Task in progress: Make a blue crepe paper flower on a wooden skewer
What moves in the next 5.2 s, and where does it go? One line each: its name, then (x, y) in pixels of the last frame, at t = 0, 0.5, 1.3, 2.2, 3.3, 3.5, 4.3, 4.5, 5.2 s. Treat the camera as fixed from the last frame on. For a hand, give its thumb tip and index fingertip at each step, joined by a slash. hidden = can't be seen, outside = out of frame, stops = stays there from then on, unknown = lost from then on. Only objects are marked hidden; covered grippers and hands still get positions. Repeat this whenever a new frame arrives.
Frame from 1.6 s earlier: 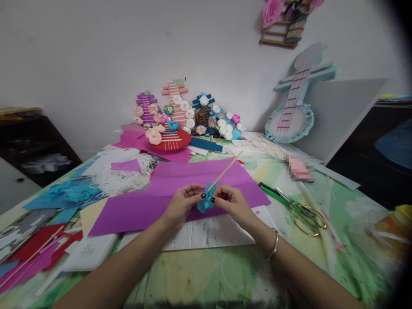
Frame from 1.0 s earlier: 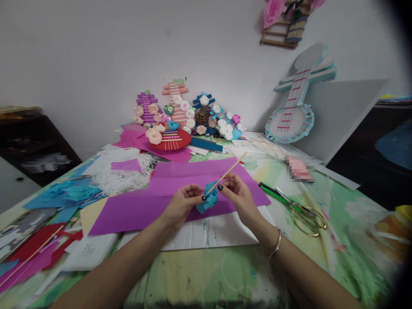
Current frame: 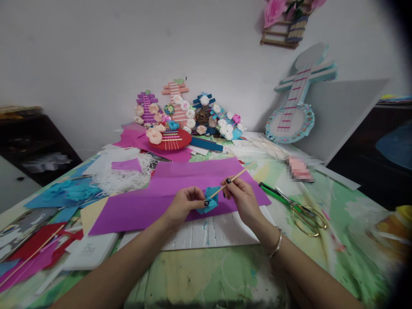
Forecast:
blue crepe paper flower: (210, 200) (210, 201) (209, 200) (210, 201) (206, 214) (205, 211) (206, 213) (205, 214) (213, 210)
wooden skewer: (227, 185) (228, 183) (228, 183) (242, 174) (218, 190) (215, 193) (217, 196) (215, 195) (215, 186)
right hand: (227, 180)/(223, 184) (227, 181)/(223, 185) (227, 181)/(222, 185) (248, 169)/(245, 169) (210, 200)/(208, 192) (207, 207)/(206, 192) (209, 205)/(211, 199) (211, 206)/(212, 205) (214, 201)/(216, 200)

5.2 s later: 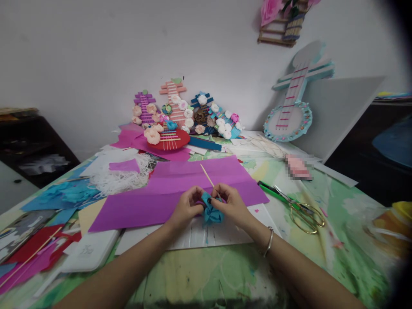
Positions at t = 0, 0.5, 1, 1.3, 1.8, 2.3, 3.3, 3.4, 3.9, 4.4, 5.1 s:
blue crepe paper flower: (212, 209) (212, 209) (209, 203) (208, 202) (210, 205) (211, 204) (208, 208) (209, 208) (209, 207) (207, 209) (212, 211)
wooden skewer: (213, 185) (214, 184) (220, 192) (218, 198) (220, 201) (221, 200) (219, 199) (220, 199) (222, 198) (227, 179) (217, 184)
left hand: (206, 208)/(205, 199) (213, 210)/(207, 198) (211, 202)/(207, 198) (208, 197)/(204, 194) (211, 201)/(205, 199) (211, 202)/(208, 198) (204, 199)/(202, 197) (203, 198)/(202, 199) (204, 199)/(200, 199) (208, 197)/(205, 194) (212, 204)/(212, 201)
right hand: (212, 200)/(214, 199) (212, 198)/(214, 197) (213, 201)/(212, 192) (210, 204)/(210, 195) (214, 200)/(213, 198) (214, 197)/(213, 197) (213, 199)/(212, 196) (214, 198)/(212, 198) (215, 192)/(214, 194) (223, 188)/(217, 187) (215, 197)/(214, 200)

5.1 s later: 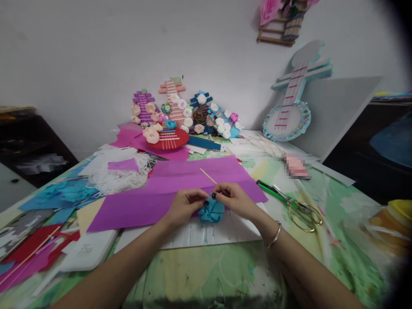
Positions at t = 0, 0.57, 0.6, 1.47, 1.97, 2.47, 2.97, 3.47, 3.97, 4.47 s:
blue crepe paper flower: (211, 210) (213, 208) (213, 208) (207, 212) (206, 212) (208, 212) (207, 211) (206, 211) (207, 209) (205, 201)
wooden skewer: (216, 183) (216, 184) (216, 184) (223, 193) (225, 190) (225, 188) (226, 188) (226, 190) (222, 192) (223, 191)
left hand: (210, 203)/(211, 200) (210, 202)/(209, 201) (210, 202)/(209, 201) (207, 199)/(208, 195) (204, 189)/(204, 205) (203, 191)/(202, 207) (206, 197)/(208, 195) (207, 199)/(209, 195) (207, 199)/(207, 195) (204, 199)/(206, 196)

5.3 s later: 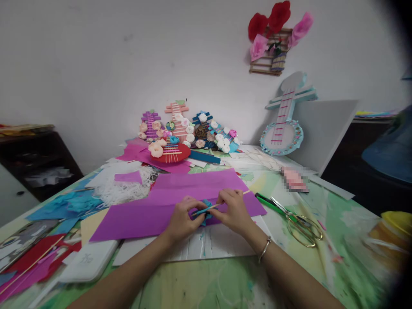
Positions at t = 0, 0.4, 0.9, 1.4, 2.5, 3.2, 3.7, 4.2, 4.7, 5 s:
blue crepe paper flower: (205, 213) (206, 213) (207, 214) (205, 212) (206, 203) (208, 211) (208, 212) (208, 213) (206, 211) (200, 207)
wooden skewer: (221, 203) (222, 203) (221, 204) (219, 204) (222, 201) (222, 202) (223, 202) (222, 202) (220, 202) (218, 194)
left hand: (204, 213)/(209, 210) (203, 213)/(208, 210) (206, 211)/(209, 211) (205, 209)/(206, 210) (202, 209)/(207, 206) (201, 213)/(209, 208) (207, 210)/(210, 209) (206, 210)/(210, 208) (204, 209)/(205, 211) (194, 205)/(197, 206)

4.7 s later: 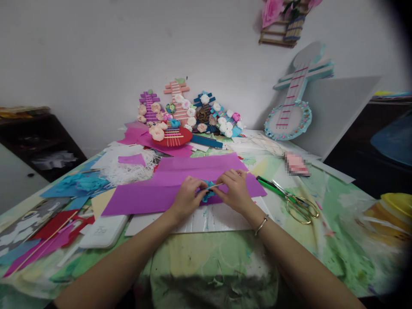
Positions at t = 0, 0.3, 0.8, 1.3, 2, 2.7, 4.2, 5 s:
blue crepe paper flower: (209, 191) (203, 188) (211, 194) (209, 194) (210, 195) (211, 202) (207, 197) (207, 192)
wooden skewer: (223, 183) (221, 176) (234, 185) (232, 185) (234, 196) (237, 183) (238, 197) (234, 195)
left hand: (207, 190)/(208, 191) (197, 186)/(201, 187) (205, 190)/(208, 191) (204, 189)/(208, 190) (206, 192)/(208, 193) (208, 193)/(210, 192) (208, 192)/(207, 188) (208, 193)/(205, 188)
right hand: (213, 186)/(218, 186) (218, 183)/(217, 183) (218, 180)/(214, 181) (215, 184)/(218, 191) (212, 190)/(211, 189) (213, 195)/(214, 194) stops

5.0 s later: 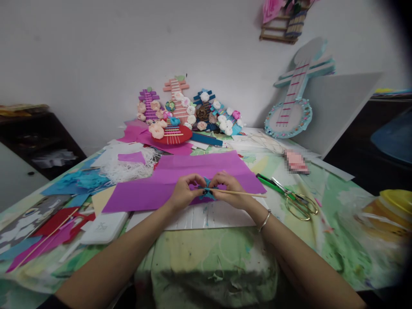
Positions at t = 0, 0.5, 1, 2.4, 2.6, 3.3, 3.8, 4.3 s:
wooden skewer: (234, 192) (234, 191) (234, 191) (233, 192) (232, 190) (236, 178) (226, 167) (216, 170)
left hand: (208, 191)/(205, 186) (205, 192)/(204, 190) (204, 194)/(203, 194) (199, 193)/(203, 197) (200, 193)/(202, 195) (206, 193)/(205, 187) (205, 190)/(201, 176) (207, 195)/(210, 185)
right hand: (211, 193)/(212, 192) (212, 193)/(212, 193) (210, 194)/(211, 195) (211, 193)/(207, 191) (213, 187)/(209, 183) (233, 163)/(235, 181) (231, 175)/(224, 156) (215, 184)/(212, 181)

